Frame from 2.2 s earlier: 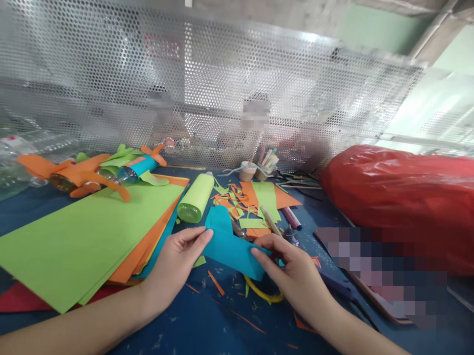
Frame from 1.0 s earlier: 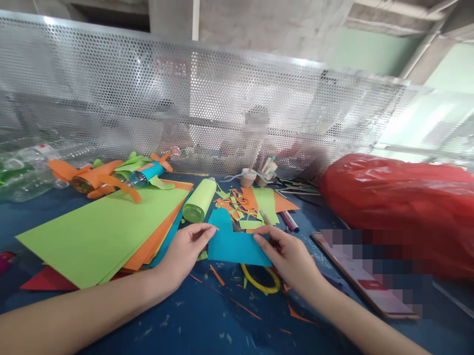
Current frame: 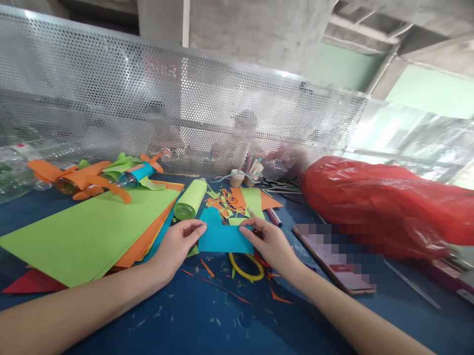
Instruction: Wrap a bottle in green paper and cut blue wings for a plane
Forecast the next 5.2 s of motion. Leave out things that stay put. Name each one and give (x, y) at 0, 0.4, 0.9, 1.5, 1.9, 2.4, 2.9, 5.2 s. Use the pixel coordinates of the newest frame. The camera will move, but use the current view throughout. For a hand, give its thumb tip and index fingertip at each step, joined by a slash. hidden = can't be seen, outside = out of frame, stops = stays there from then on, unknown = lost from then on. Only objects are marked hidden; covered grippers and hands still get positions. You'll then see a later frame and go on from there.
blue paper rectangle: (225, 240) (225, 239) (218, 233) (202, 287) (199, 281) (208, 255) (213, 250) (201, 193)
left hand: (210, 225)/(208, 226) (210, 224)/(208, 225) (205, 221)/(202, 223) (225, 251)/(224, 253) (220, 237)/(219, 248) (219, 234)/(217, 243) (217, 233)/(217, 244) (196, 189)/(198, 193)
right hand: (240, 227)/(240, 230) (242, 227)/(241, 232) (239, 226)/(242, 234) (224, 257)/(230, 266) (225, 254)/(223, 263) (234, 238)/(238, 249) (237, 232)/(242, 243) unknown

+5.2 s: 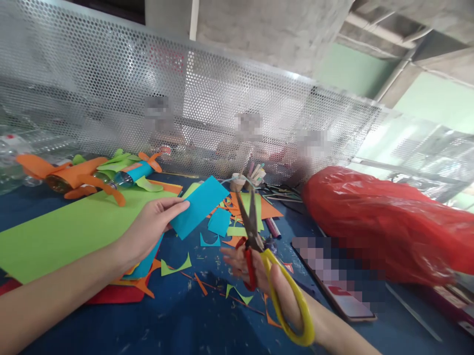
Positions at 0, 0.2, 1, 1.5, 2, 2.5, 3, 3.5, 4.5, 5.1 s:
blue paper rectangle: (199, 207) (196, 210) (211, 227) (212, 230) (211, 230) (211, 230) (210, 230) (210, 230) (210, 241) (207, 242)
scissors with yellow and red handles: hidden (251, 268) (247, 273) (247, 273) (246, 273) stops
left hand: (193, 203)/(195, 206) (194, 203)/(195, 205) (206, 220)/(208, 224) (208, 222)/(209, 226) (207, 223)/(205, 234) (207, 223)/(204, 236) (206, 223)/(205, 236) (206, 222)/(204, 235) (209, 235)/(207, 244) (210, 234)/(205, 246)

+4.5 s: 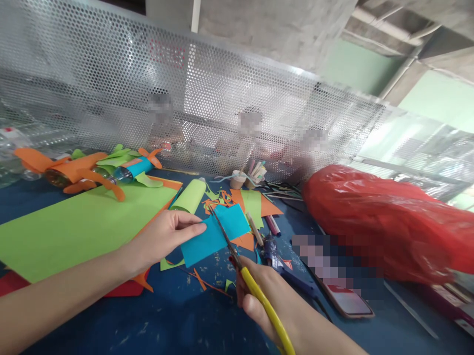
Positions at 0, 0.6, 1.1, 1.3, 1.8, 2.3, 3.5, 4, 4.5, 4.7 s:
blue paper rectangle: (210, 237) (207, 237) (200, 246) (209, 282) (210, 284) (213, 288) (213, 270) (198, 271) stops
scissors with yellow and red handles: (244, 270) (243, 269) (240, 260) (247, 242) (240, 242) (249, 248) stops
small blue paper offcut: hidden hidden (217, 249) (217, 249) (217, 249) (223, 238) (227, 230) stops
left hand: (209, 230)/(207, 240) (210, 229)/(205, 241) (208, 232)/(207, 242) (217, 265)/(215, 273) (216, 268)/(218, 265) (220, 273)/(218, 276) (213, 256)/(212, 240) (198, 264)/(199, 265) (186, 287)/(188, 289) (188, 283)/(188, 292)
right hand: (249, 303)/(242, 301) (241, 294)/(244, 291) (227, 267)/(246, 281) (246, 247)/(253, 253) (241, 244)/(247, 251) (220, 245)/(219, 229) (237, 234)/(226, 228) (207, 291)/(203, 285) (203, 289)/(204, 288) (202, 286)/(205, 288)

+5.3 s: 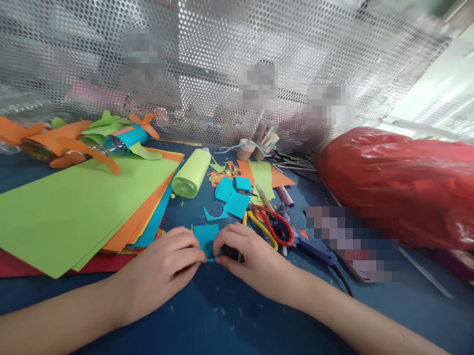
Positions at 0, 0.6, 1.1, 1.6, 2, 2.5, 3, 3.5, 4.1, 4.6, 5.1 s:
left hand: (200, 258)/(208, 267) (200, 259)/(207, 266) (200, 256)/(205, 266) (202, 258)/(203, 267) (201, 259)/(202, 268) (201, 259)/(202, 268) (198, 251)/(195, 261) (197, 252)/(203, 261) (201, 255)/(200, 265) (201, 256)/(195, 265) (200, 253)/(205, 263)
right hand: (219, 257)/(214, 258) (215, 258)/(214, 261) (215, 260)/(214, 263) (215, 260)/(212, 263) (214, 261)/(214, 264) (214, 257)/(216, 260) (219, 256)/(222, 261) (217, 256)/(218, 255) (217, 255)/(218, 261) (222, 260)/(220, 269) (221, 260)/(224, 266)

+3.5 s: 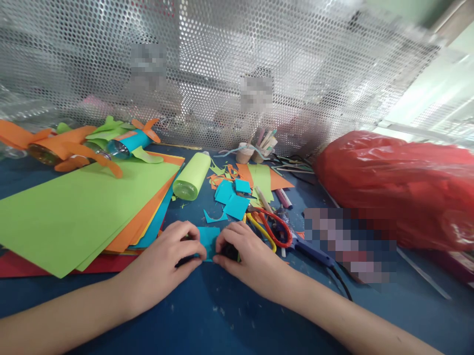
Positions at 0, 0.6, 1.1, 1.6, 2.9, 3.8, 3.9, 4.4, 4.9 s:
right hand: (216, 257)/(218, 256) (217, 256)/(217, 262) (221, 261)/(220, 269) (220, 261)/(224, 266) (219, 259)/(219, 264) (220, 258)/(220, 262) (219, 258)/(220, 263) (217, 258)/(222, 260) (220, 260)/(218, 262)

